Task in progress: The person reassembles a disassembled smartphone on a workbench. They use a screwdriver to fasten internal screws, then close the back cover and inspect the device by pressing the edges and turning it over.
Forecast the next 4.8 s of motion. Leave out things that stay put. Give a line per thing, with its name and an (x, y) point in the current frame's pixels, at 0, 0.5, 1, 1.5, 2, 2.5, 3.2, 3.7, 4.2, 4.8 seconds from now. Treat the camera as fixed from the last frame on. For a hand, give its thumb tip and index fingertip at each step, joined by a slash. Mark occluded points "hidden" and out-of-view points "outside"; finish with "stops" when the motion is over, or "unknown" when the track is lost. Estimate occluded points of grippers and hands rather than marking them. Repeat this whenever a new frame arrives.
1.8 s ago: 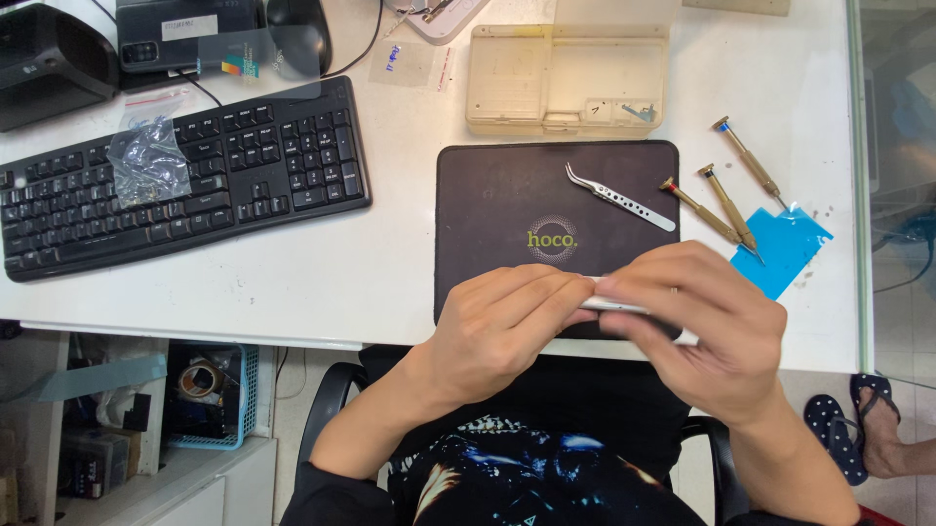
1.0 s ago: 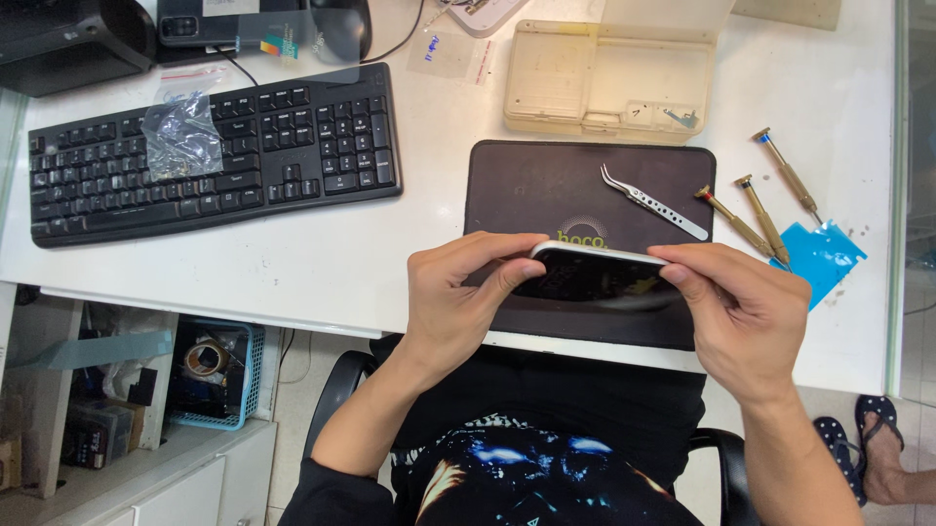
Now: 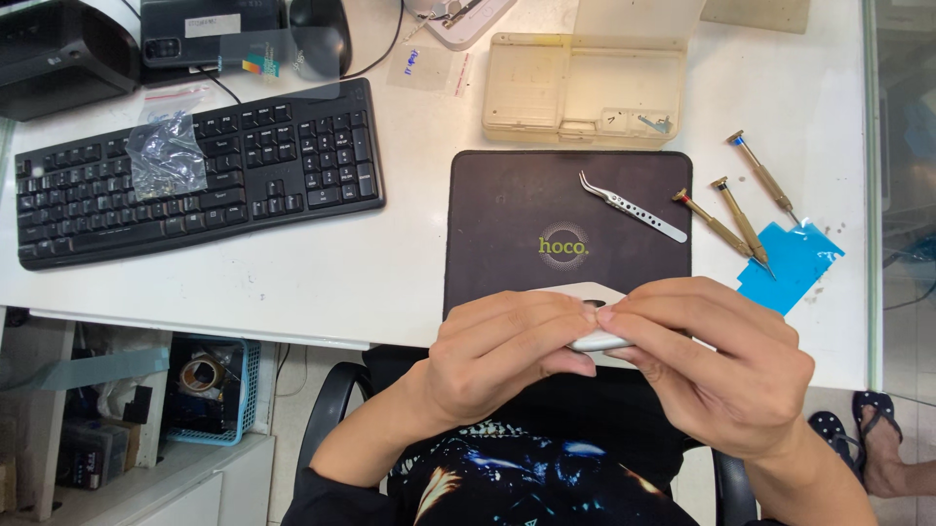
white smartphone: (592, 321) (618, 313) (606, 293) (589, 306) (590, 306) (575, 266) (592, 252) (530, 302) (515, 295) (508, 294)
left hand: (592, 369)/(587, 320) (598, 326)/(600, 295) (527, 306)/(537, 277) (557, 324)/(572, 283) (574, 315)/(579, 282) (554, 262)/(563, 238) (503, 277)/(514, 248) (421, 254)/(491, 185) (403, 245)/(497, 185) (399, 253)/(496, 201)
right hand: (613, 337)/(615, 306) (619, 349)/(640, 290) (678, 290)/(684, 280) (576, 314)/(584, 281) (621, 297)/(614, 273) (607, 294)/(607, 240) (681, 253)/(670, 234) (621, 332)/(608, 327) (579, 338)/(589, 321) (562, 342)/(571, 290)

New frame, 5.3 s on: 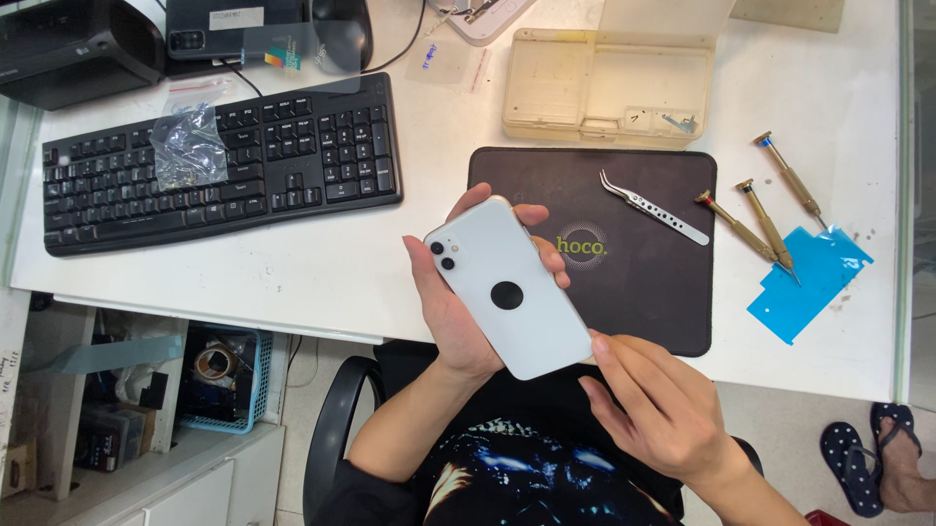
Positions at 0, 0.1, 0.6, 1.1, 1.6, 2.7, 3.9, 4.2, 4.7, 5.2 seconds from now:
white smartphone: (509, 289) (508, 289) (506, 293) (505, 295) (506, 309) (516, 316) (551, 288) (504, 262) (443, 291) (376, 177)
left hand: (401, 237)/(487, 187) (402, 234)/(485, 185) (410, 232)/(481, 190) (407, 235)/(484, 193) (398, 259)/(488, 216) (402, 308)/(521, 230) (471, 218)/(589, 208) (417, 210)/(507, 182) (361, 250)/(448, 216) (349, 294)/(357, 262)
right hand: (585, 374)/(599, 332) (584, 381)/(602, 341) (585, 404)/(599, 361) (571, 398)/(591, 351) (563, 375)/(579, 334) (502, 422)/(569, 301) (569, 334)/(552, 309) (561, 330)/(589, 258) (450, 370)/(471, 223) (405, 250)/(414, 134)

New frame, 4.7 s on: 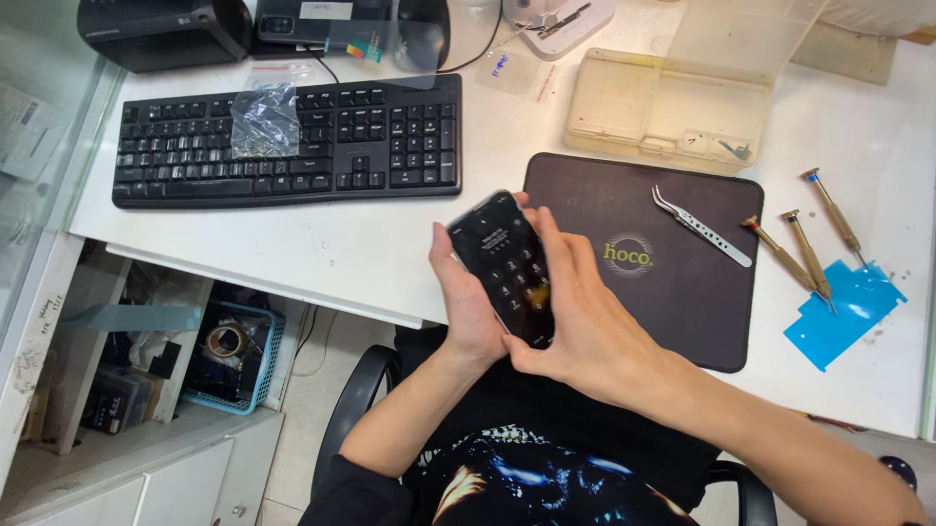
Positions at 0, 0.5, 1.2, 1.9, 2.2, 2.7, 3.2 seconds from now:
white smartphone: (509, 272) (453, 158) (421, 138) (604, 265) (619, 258) (609, 250) (605, 248)
left hand: (433, 224)/(520, 202) (421, 262)/(430, 234) (471, 294)/(472, 264) (589, 300)/(621, 225) (613, 298)/(631, 211) (612, 301)/(623, 206) (614, 298)/(620, 208)
right hand: (507, 349)/(546, 209) (471, 231)/(494, 123) (430, 194)/(446, 90) (704, 290)/(734, 198) (715, 163)/(727, 129) (630, 110)/(618, 59) outside

